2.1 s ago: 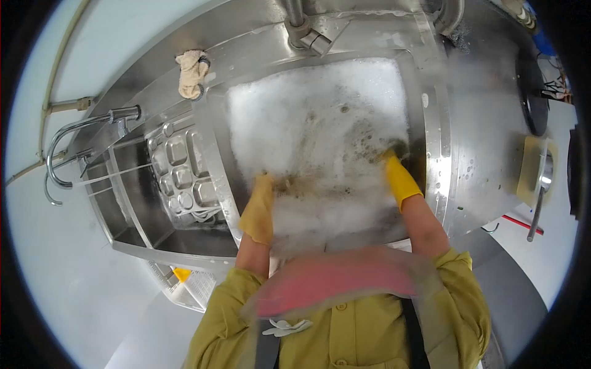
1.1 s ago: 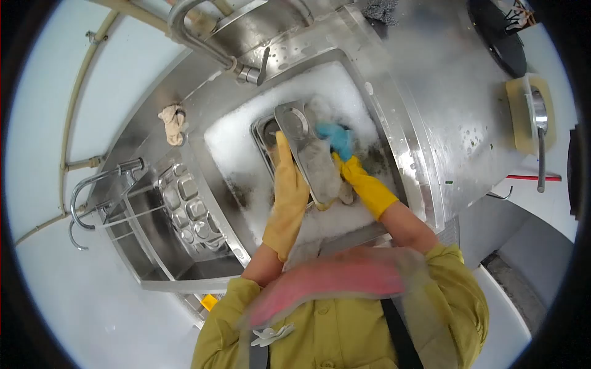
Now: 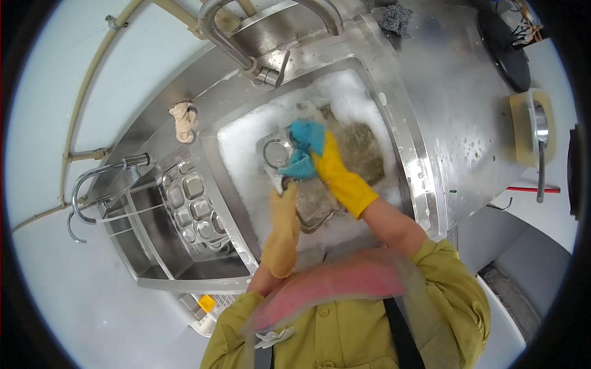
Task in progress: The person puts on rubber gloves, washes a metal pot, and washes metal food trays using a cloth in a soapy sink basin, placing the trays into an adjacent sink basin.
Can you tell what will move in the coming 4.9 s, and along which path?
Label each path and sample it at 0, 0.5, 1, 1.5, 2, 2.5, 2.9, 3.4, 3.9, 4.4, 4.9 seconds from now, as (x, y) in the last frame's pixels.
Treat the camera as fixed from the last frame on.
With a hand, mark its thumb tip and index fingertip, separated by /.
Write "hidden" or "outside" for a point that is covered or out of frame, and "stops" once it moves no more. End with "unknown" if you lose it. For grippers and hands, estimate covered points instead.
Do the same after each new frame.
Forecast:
blue cloth: (304, 148) (361, 102) (277, 169) (317, 208) (359, 149) (345, 148) (346, 158) (338, 154) (346, 159) (350, 152) (339, 173)
metal food tray: (299, 180) (298, 199) (316, 202) (313, 199) (196, 205) (175, 212) stops
stack of metal food trays: hidden hidden hidden hidden hidden hidden hidden (279, 181) (322, 178) (313, 166) (298, 209)
left hand: (291, 184)/(291, 184) (284, 232)/(287, 220) (316, 223)/(325, 212) (302, 203)/(301, 186) (159, 254)/(149, 255) (270, 178)/(262, 172) (278, 199)/(276, 197) (275, 193)/(270, 189) (320, 183)/(312, 179) (292, 137)/(274, 132) (274, 225)/(271, 219)
right hand: (315, 146)/(313, 128) (350, 113)/(360, 96) (295, 169)/(283, 157) (330, 197)/(320, 185) (368, 158)/(367, 146) (352, 154)/(351, 142) (348, 155)/(344, 143) (339, 153)/(335, 142) (348, 160)/(345, 145) (358, 152)/(350, 132) (340, 178)/(340, 167)

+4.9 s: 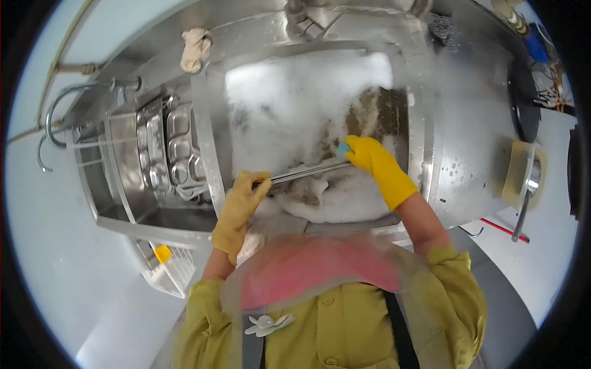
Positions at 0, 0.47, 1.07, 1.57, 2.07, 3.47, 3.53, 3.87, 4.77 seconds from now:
blue cloth: (344, 149) (357, 202) (388, 164) (339, 201) (325, 185) (347, 123) (355, 133) (295, 130) (288, 131)
stack of metal food trays: (307, 173) (305, 219) (331, 225) (326, 214) (325, 203) (325, 203) (325, 203) (325, 203) hidden
metal food tray: hidden hidden hidden hidden (309, 129) (298, 149) (297, 141) (288, 134) (306, 176)
left hand: (267, 184)/(264, 177) (270, 213)/(269, 211) (281, 215)/(286, 206) (275, 197)/(279, 187) (278, 109)/(265, 108) (288, 149)/(287, 148) (286, 144)/(287, 145) (289, 134)/(283, 140) (304, 182)/(315, 170)
right hand: (343, 154)/(345, 143) (361, 199)/(353, 193) (390, 165)/(377, 149) (317, 229)/(308, 214) (314, 190)/(312, 178) (346, 130)/(348, 118) (347, 138)/(349, 126) (312, 132)/(308, 113) (303, 137)/(295, 120)

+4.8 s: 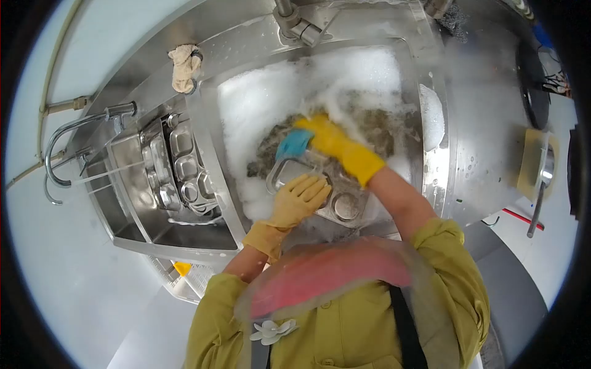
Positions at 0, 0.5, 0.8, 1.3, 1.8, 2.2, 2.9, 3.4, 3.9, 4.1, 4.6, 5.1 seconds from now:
blue cloth: (295, 144) (323, 170) (380, 125) hidden hidden hidden (360, 150) (373, 134) (358, 101) (394, 107) (298, 161) (289, 150)
metal food tray: (319, 187) (309, 173) (276, 193) (158, 173) (180, 162) stops
metal food tray: hidden hidden hidden hidden hidden hidden (311, 147) (332, 151) (295, 137) (286, 159) (252, 171) (271, 168)
left hand: (316, 198)/(327, 186) (305, 181)/(311, 160) (224, 199)/(209, 173) (165, 202)/(155, 197) (280, 165)/(276, 159) (271, 184)/(268, 177) (303, 165)/(299, 151) (283, 137)/(294, 134) (229, 147)/(247, 147) (215, 192)/(229, 161) (238, 162)/(254, 150) (275, 173)/(271, 163)
right hand: (311, 149)/(301, 132) (333, 172)/(321, 153) (383, 138)/(381, 118) (374, 173)/(374, 161) (381, 177)/(383, 174) (386, 162)/(387, 162) (350, 163)/(354, 142) (363, 138)/(369, 131) (361, 105)/(362, 97) (404, 96)/(398, 89) (284, 169)/(273, 150) (291, 156)/(279, 140)

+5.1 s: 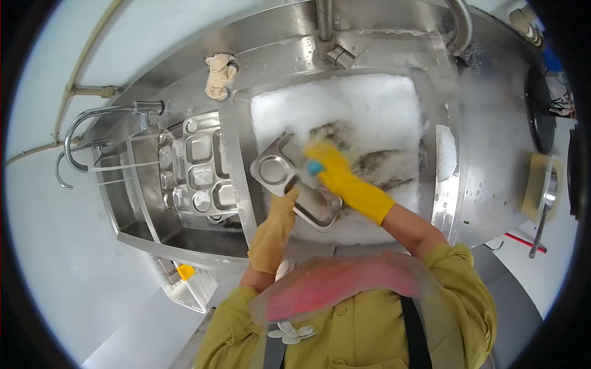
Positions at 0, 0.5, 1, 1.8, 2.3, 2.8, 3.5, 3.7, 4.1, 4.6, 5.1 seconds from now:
blue cloth: (315, 167) (362, 134) (388, 155) (480, 138) (480, 141) (480, 141) (480, 141) (480, 141) (458, 128) hidden hidden
metal food tray: (297, 182) (257, 188) (151, 207) (166, 200) (178, 169) stops
left hand: (298, 188)/(294, 178) (221, 216)/(208, 210) (138, 248)/(137, 252) (155, 236)/(160, 237) (286, 176)/(283, 161) (436, 230)/(442, 183) (410, 198)/(415, 186) (333, 157)/(323, 148) (297, 171)/(298, 164) (297, 172)/(297, 165) (303, 172)/(306, 167)
right hand: (314, 172)/(305, 156) (370, 135)/(370, 116) (403, 138)/(394, 140) (488, 141)/(492, 137) (509, 149)/(500, 152) (460, 116)/(448, 96) (443, 96)/(434, 93) (475, 121)/(486, 113) (457, 137)/(465, 128) (363, 155)/(364, 136) (388, 155)/(385, 145)

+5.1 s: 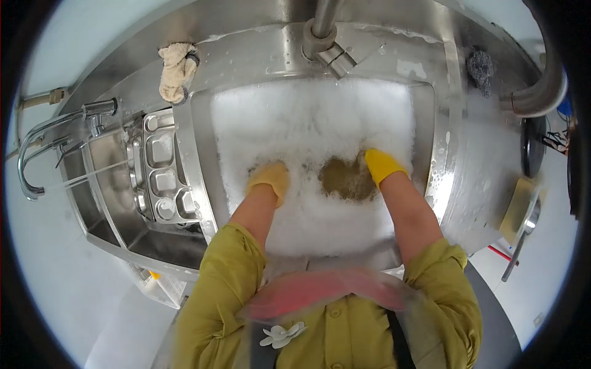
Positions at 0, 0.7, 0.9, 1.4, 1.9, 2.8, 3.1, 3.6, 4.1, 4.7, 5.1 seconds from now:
blue cloth: hidden hidden hidden (349, 228) (369, 254) (307, 191) (273, 144) (308, 197) (307, 178) (306, 152) (340, 206)
metal food tray: hidden hidden hidden (302, 218) (322, 229) (278, 180) (292, 193) (283, 174) (288, 163) (310, 200) (306, 194)
left hand: (274, 188)/(278, 180) (290, 193)/(289, 189) (296, 195)/(296, 186) (281, 196)/(274, 193) (285, 248)/(293, 238) (296, 197)/(291, 189) (301, 205)/(293, 197) (293, 185)/(282, 180) (246, 235)/(247, 222) (308, 236)/(321, 227) (312, 217)/(322, 205)
right hand: (371, 169)/(368, 156) (361, 174)/(362, 164) (347, 176)/(351, 167) (358, 236)/(359, 229) (376, 258)/(371, 248) (304, 196)/(304, 174) (291, 171)/(276, 151) (318, 198)/(317, 187) (376, 135)/(375, 127) (314, 167)/(308, 147) (344, 206)/(337, 187)

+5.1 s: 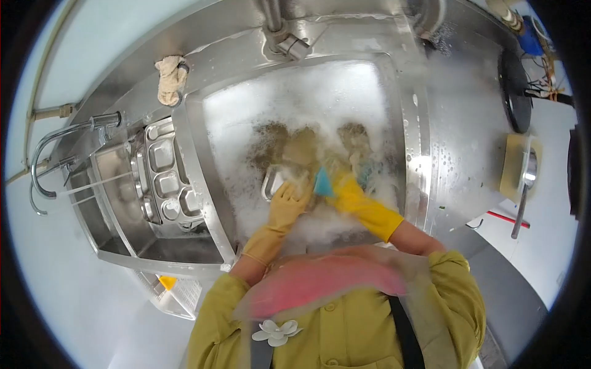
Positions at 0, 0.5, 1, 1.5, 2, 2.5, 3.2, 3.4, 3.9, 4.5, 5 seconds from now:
blue cloth: (328, 182) (365, 154) hidden hidden hidden hidden (334, 159) (345, 180) (351, 165) (359, 157) (390, 191)
metal food tray: (300, 183) (192, 193) (154, 187) (145, 175) stops
metal food tray: hidden hidden hidden hidden hidden hidden (302, 174) (305, 202) (314, 208) (330, 170) (339, 169)
left hand: (303, 196)/(310, 183) (164, 218)/(156, 210) (154, 222)/(143, 219) (260, 161)/(258, 155) (275, 185)/(276, 178) (266, 177)/(272, 167) (276, 183)/(286, 178) (281, 211)/(292, 203) (294, 228)/(302, 214) (303, 206)/(310, 186) (336, 195)/(336, 185)
right hand: (333, 183)/(323, 166) (360, 163)/(366, 154) (356, 184)/(356, 179) (357, 177)/(352, 168) (354, 171)/(348, 167) (343, 170)/(338, 168) (340, 173)/(332, 164) (343, 189)/(333, 179) (358, 178)/(352, 168) (357, 171)/(361, 157) (389, 184)/(388, 178)

